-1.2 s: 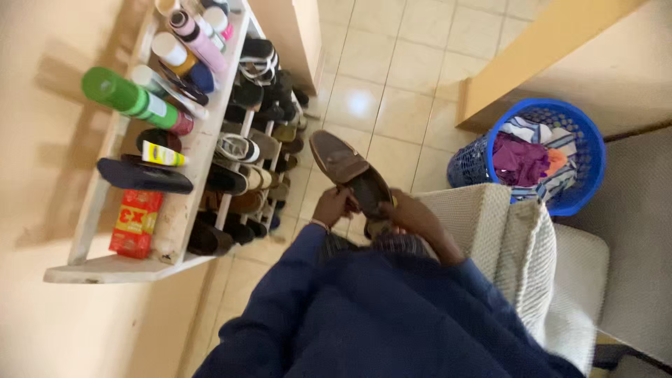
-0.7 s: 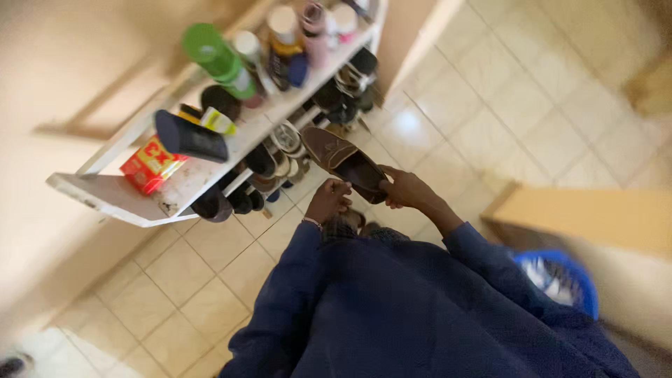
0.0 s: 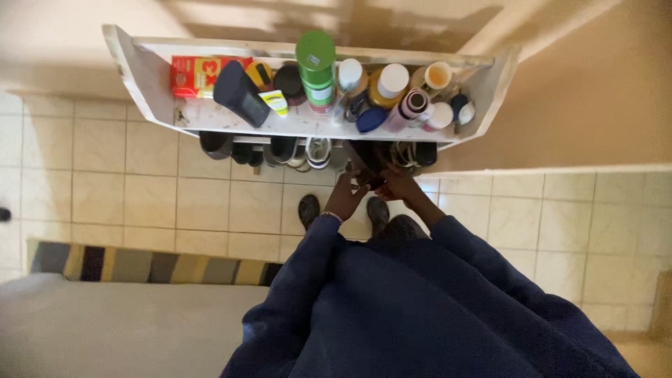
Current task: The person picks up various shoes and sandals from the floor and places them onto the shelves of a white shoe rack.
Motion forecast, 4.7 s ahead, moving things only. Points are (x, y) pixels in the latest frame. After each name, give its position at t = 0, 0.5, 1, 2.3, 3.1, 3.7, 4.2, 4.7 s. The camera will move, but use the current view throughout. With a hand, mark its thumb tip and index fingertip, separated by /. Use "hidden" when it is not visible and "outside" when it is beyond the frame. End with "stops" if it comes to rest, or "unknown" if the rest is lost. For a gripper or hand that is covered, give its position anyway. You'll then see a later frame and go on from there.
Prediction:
brown leather loafer: (366, 161) (379, 159) (379, 162) (396, 174) (411, 185) (408, 227) (408, 227) hidden
left hand: (367, 187)/(357, 171) (378, 164)/(367, 157) (366, 159)/(358, 148) (387, 170)/(371, 164) (406, 182)/(396, 171) (384, 226)/(377, 213) (229, 278)/(221, 269) outside
right hand: (384, 171)/(384, 165) (392, 168)/(392, 166) (380, 170)/(374, 178) (411, 213)/(419, 211) (417, 190)/(418, 192) (394, 202)/(389, 205) (265, 224)/(261, 222) (115, 296)/(117, 308)

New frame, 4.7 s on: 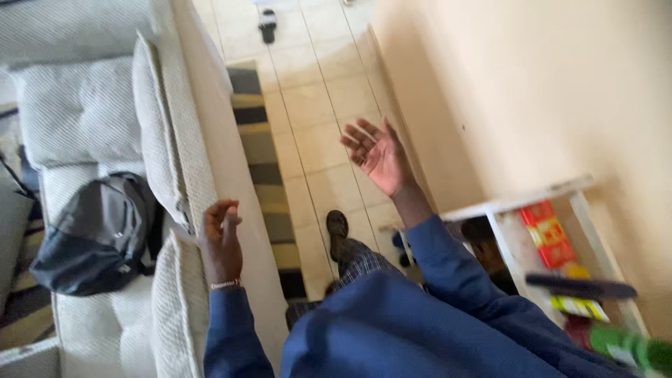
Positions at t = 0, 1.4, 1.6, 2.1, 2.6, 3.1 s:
left hand: (234, 208)/(233, 203) (258, 16)/(261, 18) outside outside outside outside
right hand: (390, 120)/(361, 122) outside outside outside outside outside

